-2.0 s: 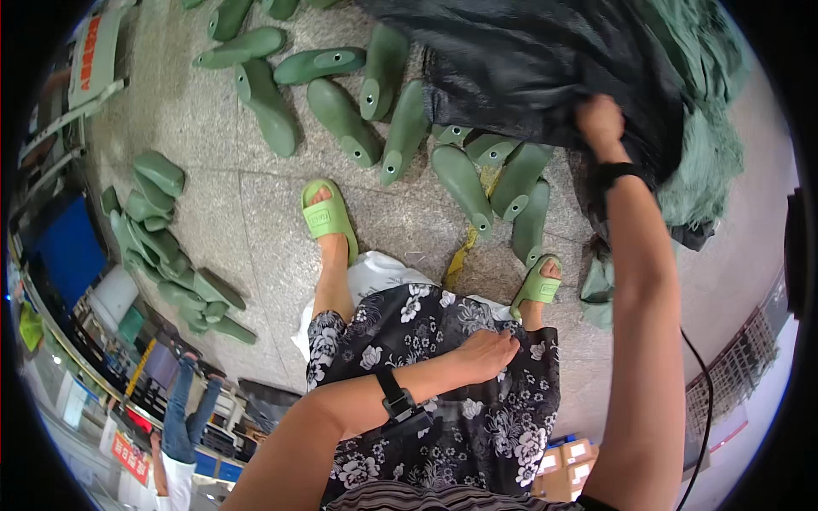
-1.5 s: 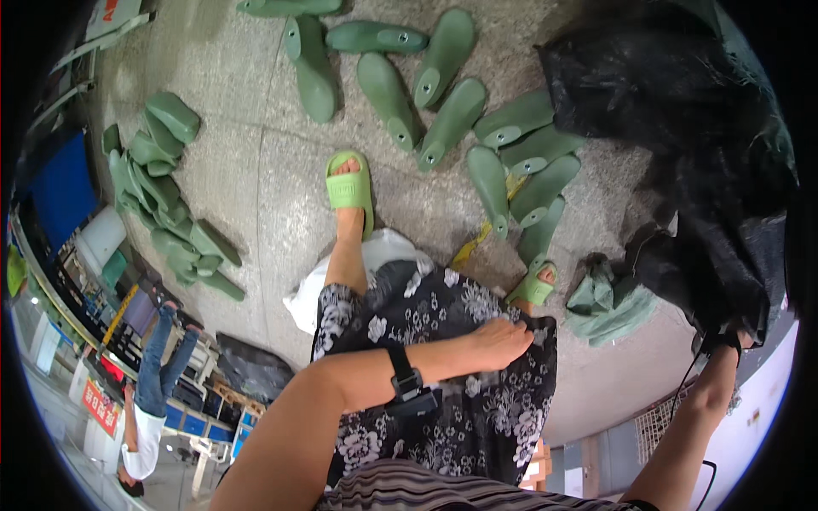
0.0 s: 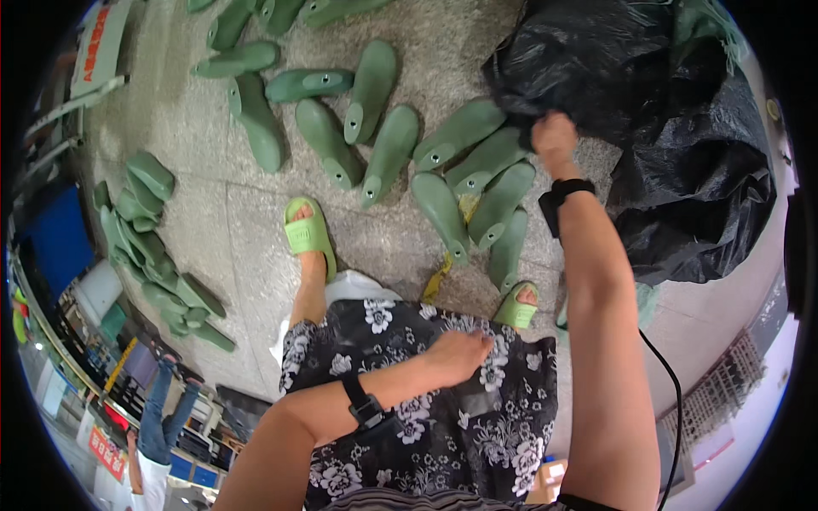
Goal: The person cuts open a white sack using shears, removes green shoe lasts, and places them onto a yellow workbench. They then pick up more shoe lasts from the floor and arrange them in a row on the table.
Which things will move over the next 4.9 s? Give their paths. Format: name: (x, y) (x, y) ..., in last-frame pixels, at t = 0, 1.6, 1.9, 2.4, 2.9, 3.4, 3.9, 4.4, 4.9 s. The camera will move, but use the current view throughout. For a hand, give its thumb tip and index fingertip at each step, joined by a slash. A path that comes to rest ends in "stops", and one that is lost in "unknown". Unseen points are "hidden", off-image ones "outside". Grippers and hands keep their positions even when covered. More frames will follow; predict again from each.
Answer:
black plastic bag: (633, 115) (116, 137) (116, 137) (116, 137) (116, 137) (116, 137) (116, 137) (116, 137) hidden
green shoe last: (236, 59) (270, 116) (226, 149) (167, 269) stops
left hand: (469, 358)/(475, 349) (328, 335)/(340, 311) (278, 290)/(298, 267) (179, 244)/(185, 214) (274, 113)/(281, 108) (247, 42)/(267, 31) (152, 325)/(156, 316) (203, 449)/(204, 439) (175, 440)/(177, 431)
right hand: (532, 124)/(546, 117) (244, 107)/(266, 87) (197, 163)/(195, 142) (159, 258)/(161, 255) (237, 126)/(242, 117) (251, 78)/(262, 69) (186, 199)/(200, 181) (38, 180)/(53, 155) unknown

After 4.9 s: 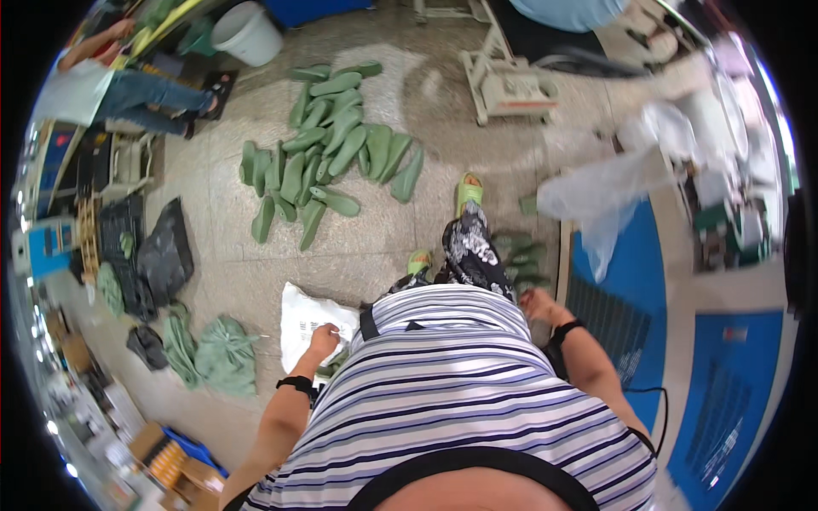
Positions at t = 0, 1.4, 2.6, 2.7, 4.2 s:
green shoe last: (311, 73) (311, 73) (320, 67) (319, 64) outside
green shoe last: (358, 70) (358, 70) (357, 64) (357, 59) outside
left hand: (335, 336)/(336, 332) (310, 89)/(312, 89) (320, 69)/(322, 75) (318, 68)/(322, 71) outside
right hand: (521, 305)/(524, 303) (397, 34)/(399, 36) (366, 67)/(370, 62) (365, 65)/(370, 60) outside

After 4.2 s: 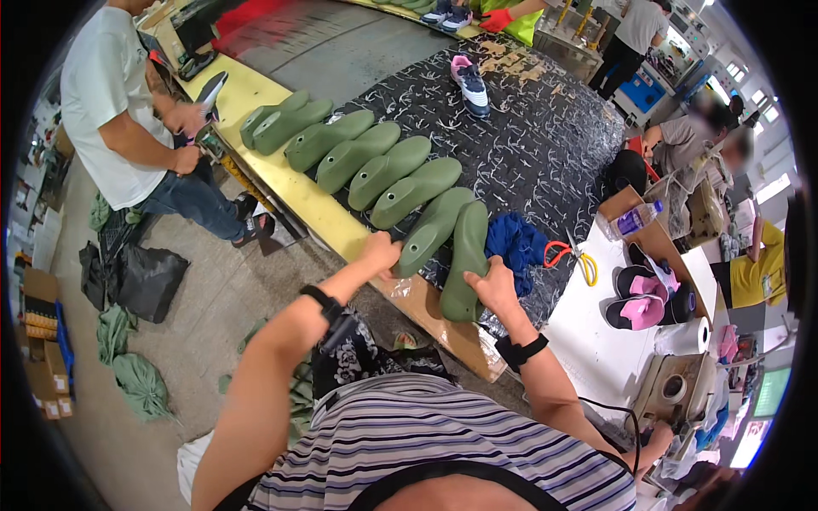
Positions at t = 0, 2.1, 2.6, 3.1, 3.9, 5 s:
green shoe last: (465, 259) (460, 244) (460, 244) (460, 244) (457, 253) (502, 78)
right hand: (470, 275)/(490, 266) (702, 270)/(723, 217) (658, 308)/(685, 280) (523, 186)/(531, 164) (477, 231)/(490, 225) (508, 113)/(502, 120)

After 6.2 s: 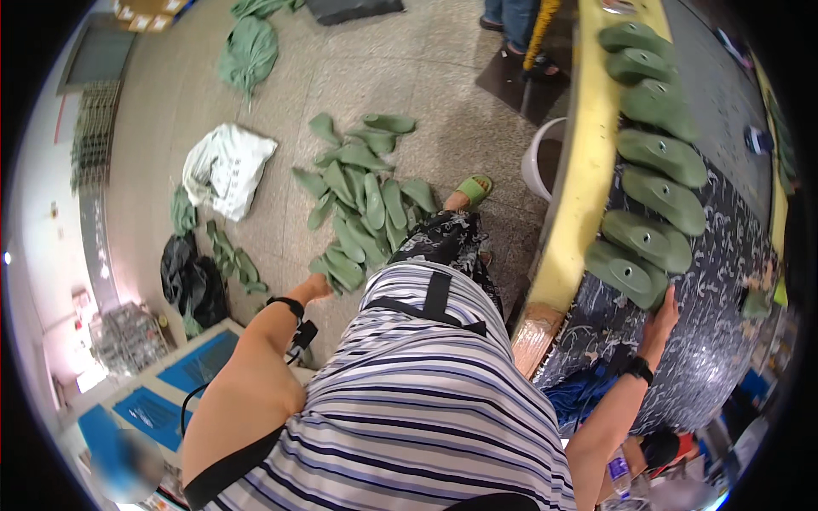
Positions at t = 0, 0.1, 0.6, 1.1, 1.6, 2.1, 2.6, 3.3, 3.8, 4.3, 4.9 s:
green shoe last: hidden hidden (369, 138) (369, 138) (369, 138) (369, 138) (377, 133) (316, 124) (309, 125) (299, 107) (237, 121)
green shoe last: hidden hidden hidden (338, 180) (338, 180) (338, 180) (338, 180) (338, 180) (338, 180) (334, 180) (319, 165)
left hand: (333, 285)/(330, 278) (350, 272)/(348, 270) (367, 170)/(368, 169) (342, 219)/(347, 219) (363, 147)/(365, 152) (375, 119)/(382, 117) (382, 116)/(387, 107) (322, 138)/(324, 137) (348, 178)/(359, 174) (346, 185)/(351, 186) (360, 177)/(360, 186)
right hand: (674, 286)/(665, 284) (675, 298)/(668, 299) (593, 74)/(591, 78) (380, 4)/(386, 7) (325, 19)/(331, 18) (346, 115)/(350, 112) (364, 132)/(365, 128) (296, 128)/(304, 131) (301, 131)/(320, 131) (292, 113)/(312, 101) (229, 134)/(248, 116)

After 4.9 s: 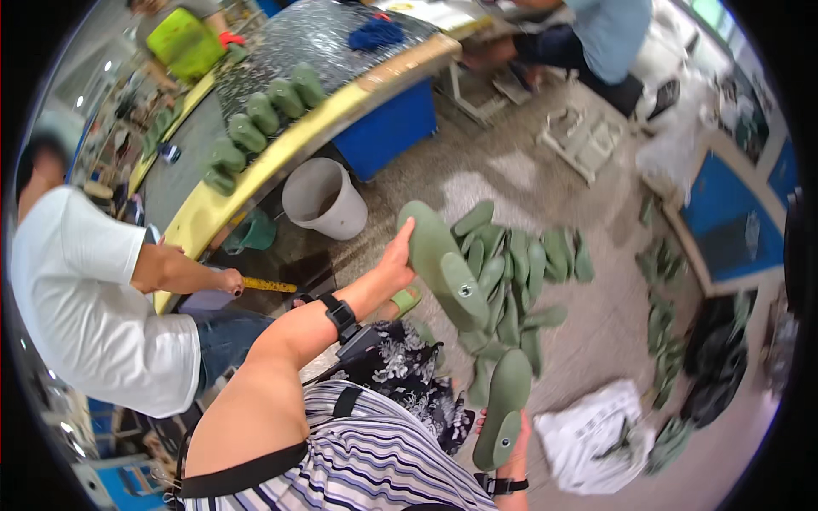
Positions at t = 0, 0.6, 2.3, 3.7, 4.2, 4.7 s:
green shoe last: (502, 409) (461, 271) (343, 48) stops
green shoe last: (444, 266) (385, 103) (326, 70) stops
green shoe last: hidden hidden hidden (451, 318) (442, 333) (458, 367)
left hand: (408, 218)/(426, 224) (345, 77)/(365, 82) (314, 82)/(314, 78) (426, 346)/(417, 351) (477, 295)/(466, 286) (499, 313)/(486, 298)
right hand: (527, 408)/(491, 407) (482, 269)/(452, 279) (384, 68)/(378, 85) (458, 327)/(468, 322) (445, 336)/(456, 334) (460, 363)/(466, 366)

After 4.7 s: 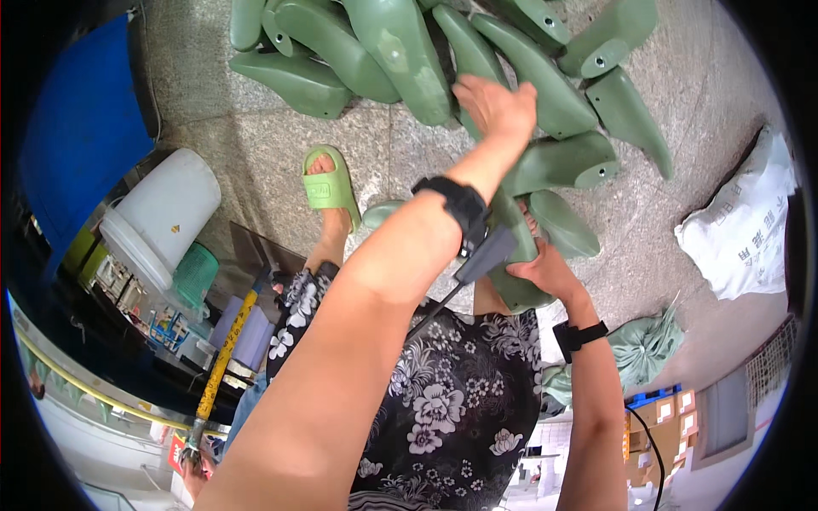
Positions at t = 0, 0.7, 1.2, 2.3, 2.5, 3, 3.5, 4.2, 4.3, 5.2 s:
green shoe last: (514, 255) (524, 358) hidden hidden hidden hidden hidden hidden hidden hidden
green shoe last: (478, 70) (435, 109) (226, 490) (79, 455) hidden hidden hidden hidden hidden hidden
green shoe last: (98, 412) (98, 412) (98, 412) (98, 412) (98, 412) (98, 412) (98, 412) (94, 425) (95, 426) (112, 457)
green shoe last: (76, 390) (76, 390) (76, 390) (76, 390) (76, 390) (76, 390) (76, 390) (76, 407) (78, 408) (102, 445)
left hand: (523, 89)/(464, 75) (466, 165)/(435, 114) outside/(198, 509) unknown
right hand: (513, 268)/(529, 242) (534, 395)/(557, 347) unknown

